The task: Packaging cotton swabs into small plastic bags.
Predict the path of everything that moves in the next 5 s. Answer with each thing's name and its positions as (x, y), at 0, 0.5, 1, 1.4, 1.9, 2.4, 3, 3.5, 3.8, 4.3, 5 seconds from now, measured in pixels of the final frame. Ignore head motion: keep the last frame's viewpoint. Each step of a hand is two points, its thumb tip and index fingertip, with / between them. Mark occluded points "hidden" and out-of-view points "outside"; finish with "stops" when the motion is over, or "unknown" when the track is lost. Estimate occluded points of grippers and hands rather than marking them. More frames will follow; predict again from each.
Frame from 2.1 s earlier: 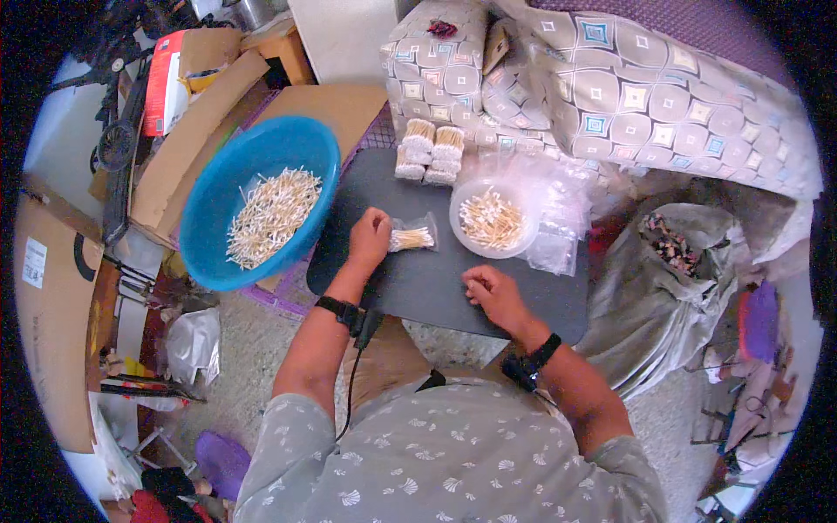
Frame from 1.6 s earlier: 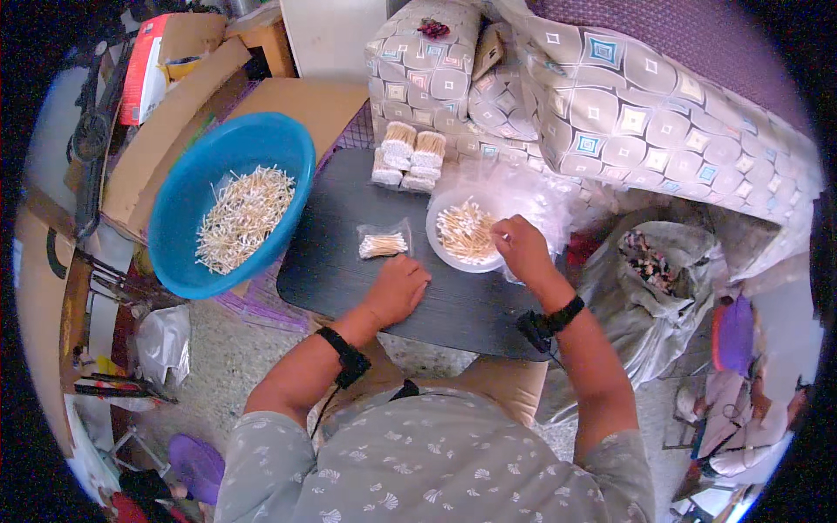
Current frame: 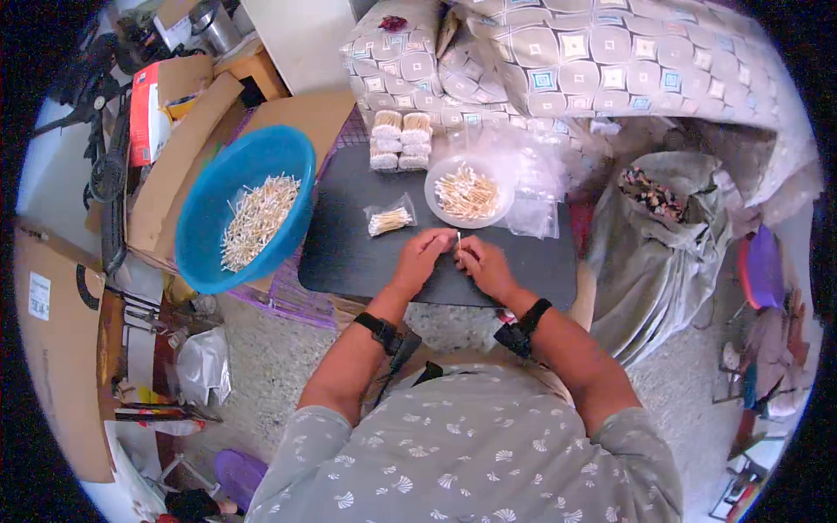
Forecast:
wooden cotton swab: (458, 245) (456, 244) (451, 252) (447, 248) (465, 242) (453, 248) (454, 251) (442, 241) (448, 243) (449, 242) (441, 240)
wooden cotton swab: hidden hidden hidden hidden hidden hidden hidden hidden hidden (496, 171) (460, 251)
left hand: (445, 238)/(452, 235) (455, 243)/(463, 238) (443, 240)/(450, 243) (433, 232)/(441, 236) (460, 254)/(458, 251) (446, 238)/(457, 241) (446, 238)/(454, 238) (452, 240)/(451, 234) (459, 243)/(459, 234) (459, 242)/(461, 238) (452, 237)/(460, 237)
right hand: (460, 253)/(460, 249) (455, 256)/(456, 251) (453, 258)/(457, 253) (457, 259)/(460, 255) (466, 249)/(470, 246) (456, 259)/(460, 256) (462, 257)/(468, 254) (501, 188)/(499, 182) (481, 182)/(485, 178) (490, 175)/(492, 171) (466, 258)/(465, 257)

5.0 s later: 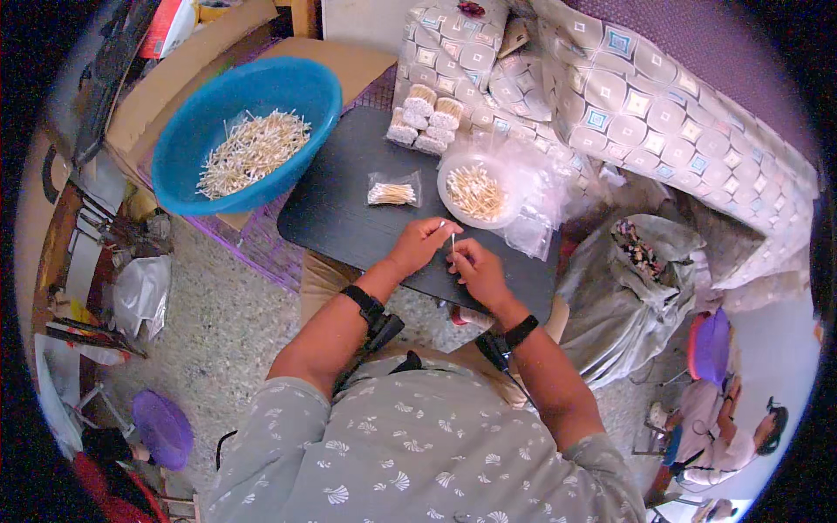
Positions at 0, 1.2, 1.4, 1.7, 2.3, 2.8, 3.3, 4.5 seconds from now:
wooden cotton swab: (438, 229) (452, 250) (442, 235) (443, 238) (444, 236) (441, 231) (434, 224) (440, 232)
wooden cotton swab: (452, 246) (480, 248) (472, 249) (460, 247) (454, 242) (444, 237) (436, 233) hidden
left hand: (451, 230)/(457, 232) (463, 257)/(458, 256) (456, 241)/(453, 246) (457, 239)/(462, 240) (459, 241)/(462, 244) (443, 223)/(448, 237) (436, 216)/(444, 228) (456, 237)/(458, 238)
right hand: (457, 254)/(455, 253) (476, 247)/(474, 249) (475, 243)/(472, 247) (458, 255)/(456, 252) (450, 257)/(458, 257) (485, 227)/(485, 227) (491, 192)/(492, 188) (457, 253)/(458, 251)

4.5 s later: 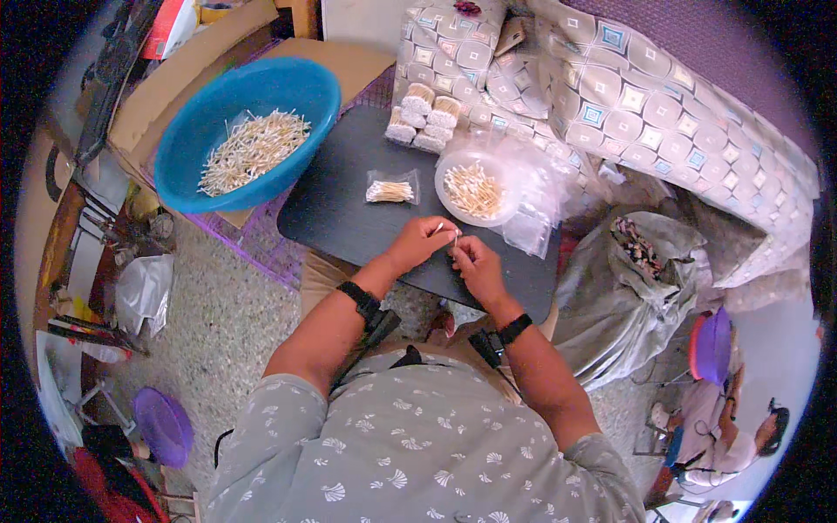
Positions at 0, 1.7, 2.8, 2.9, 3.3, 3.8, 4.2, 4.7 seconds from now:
wooden cotton swab: (455, 242) (447, 241) (504, 232) hidden hidden hidden hidden hidden
wooden cotton swab: hidden hidden hidden hidden hidden hidden (499, 188) (456, 237)
left hand: (453, 234)/(455, 234) (445, 233)/(451, 234) (437, 218)/(443, 227) (444, 224)/(446, 228) (450, 231)/(452, 233) (450, 230)/(452, 234) (452, 230)/(453, 233) (443, 220)/(449, 225)
right hand: (454, 250)/(455, 248) (449, 251)/(449, 252) (496, 227)/(491, 220) (501, 222)/(490, 217) (497, 196)/(486, 186) (487, 197)/(488, 190) (494, 190)/(496, 188) (456, 241)/(453, 242)

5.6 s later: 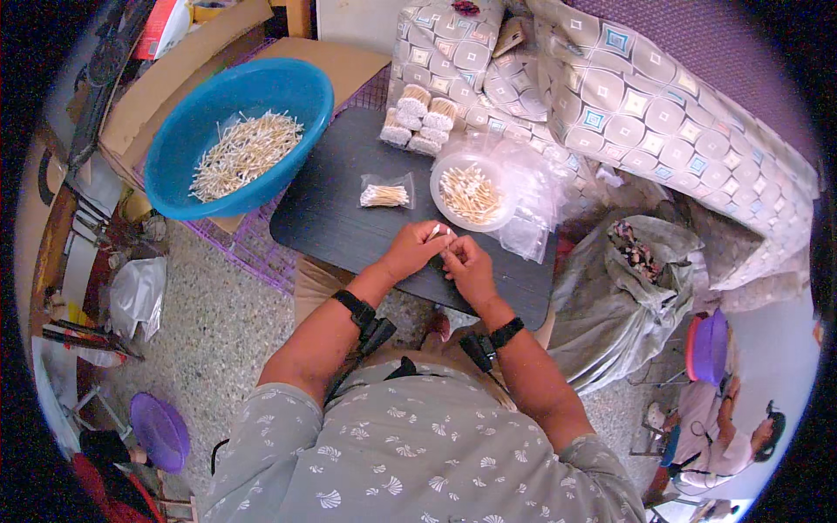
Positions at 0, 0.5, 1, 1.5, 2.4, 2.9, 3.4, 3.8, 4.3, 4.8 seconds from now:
wooden cotton swab: (447, 239) (456, 241) (453, 246) (442, 240) (430, 220) hidden hidden hidden hidden hidden
wooden cotton swab: hidden hidden hidden hidden hidden hidden (517, 202) (474, 233) (441, 248) (445, 245)
left hand: (447, 238)/(447, 241) (451, 238)/(449, 241) (444, 231)/(448, 236) (446, 238)/(451, 242) (434, 225)/(439, 237) (445, 234)/(448, 236) (444, 234)/(448, 236) (438, 223)/(447, 226) (440, 231)/(447, 236) (445, 242)/(446, 244)
right hand: (443, 251)/(449, 254) (460, 248)/(462, 249) (460, 241)/(458, 244) (443, 255)/(444, 254) (498, 221)/(500, 213) (507, 196)/(506, 192) (515, 202)/(520, 201) (474, 240)/(476, 242) (441, 259)/(444, 260) (437, 259)/(447, 261)

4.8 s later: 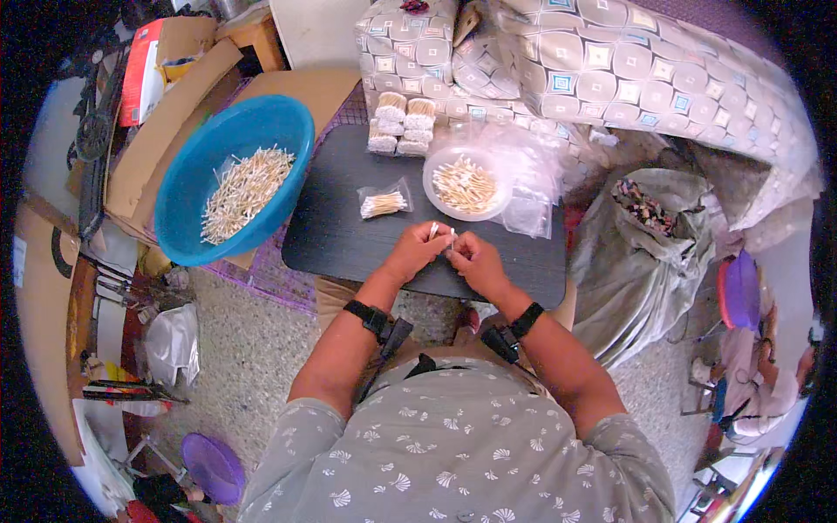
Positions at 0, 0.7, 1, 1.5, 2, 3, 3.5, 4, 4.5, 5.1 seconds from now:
wooden cotton swab: (433, 230) (443, 238) (432, 227) (439, 230) (456, 252) (452, 267) (457, 260) (463, 253) (459, 254) (467, 250)
wooden cotton swab: (452, 239) (470, 236) (454, 245) (446, 235) hidden hidden hidden hidden hidden hidden
crumpled white tissue: (603, 136) (603, 136) (603, 136) (603, 136) (603, 136) (610, 161) (631, 197) hidden hidden hidden
left hand: (451, 236)/(452, 238) (457, 245)/(454, 245) (446, 230)/(454, 230) (448, 234)/(455, 233) (454, 251)/(455, 252) (446, 265)/(447, 262) (463, 256)/(464, 250) (458, 253)/(457, 251) (455, 251)/(453, 250) (462, 251)/(463, 246)
right hand: (447, 254)/(458, 254) (468, 237)/(467, 239) (454, 247)/(453, 249) (442, 250)/(447, 250) (543, 204)/(542, 202) (605, 155)/(615, 149) (670, 202)/(679, 173) (732, 233)/(742, 197) (735, 260)/(749, 239) (684, 279)/(709, 266)

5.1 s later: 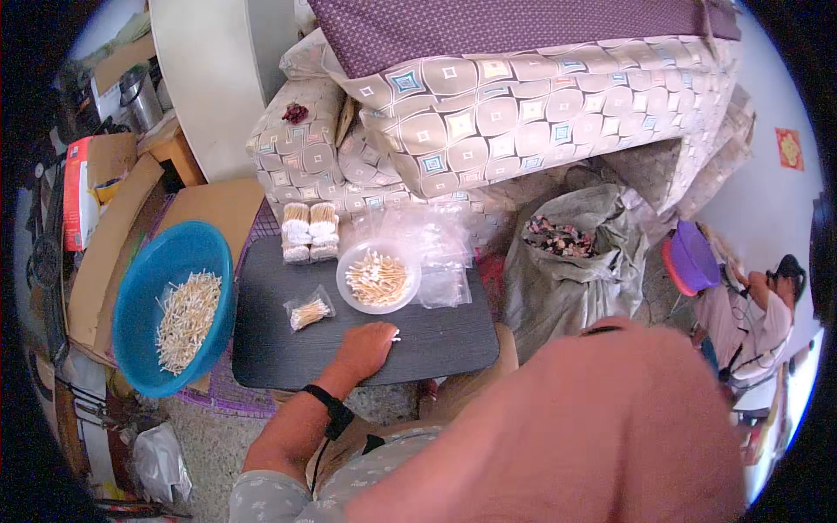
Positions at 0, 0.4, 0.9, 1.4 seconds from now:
right hand: (509, 390)/(534, 375) (544, 390)/(572, 380) (595, 376)/(621, 377) (629, 382)/(650, 391)

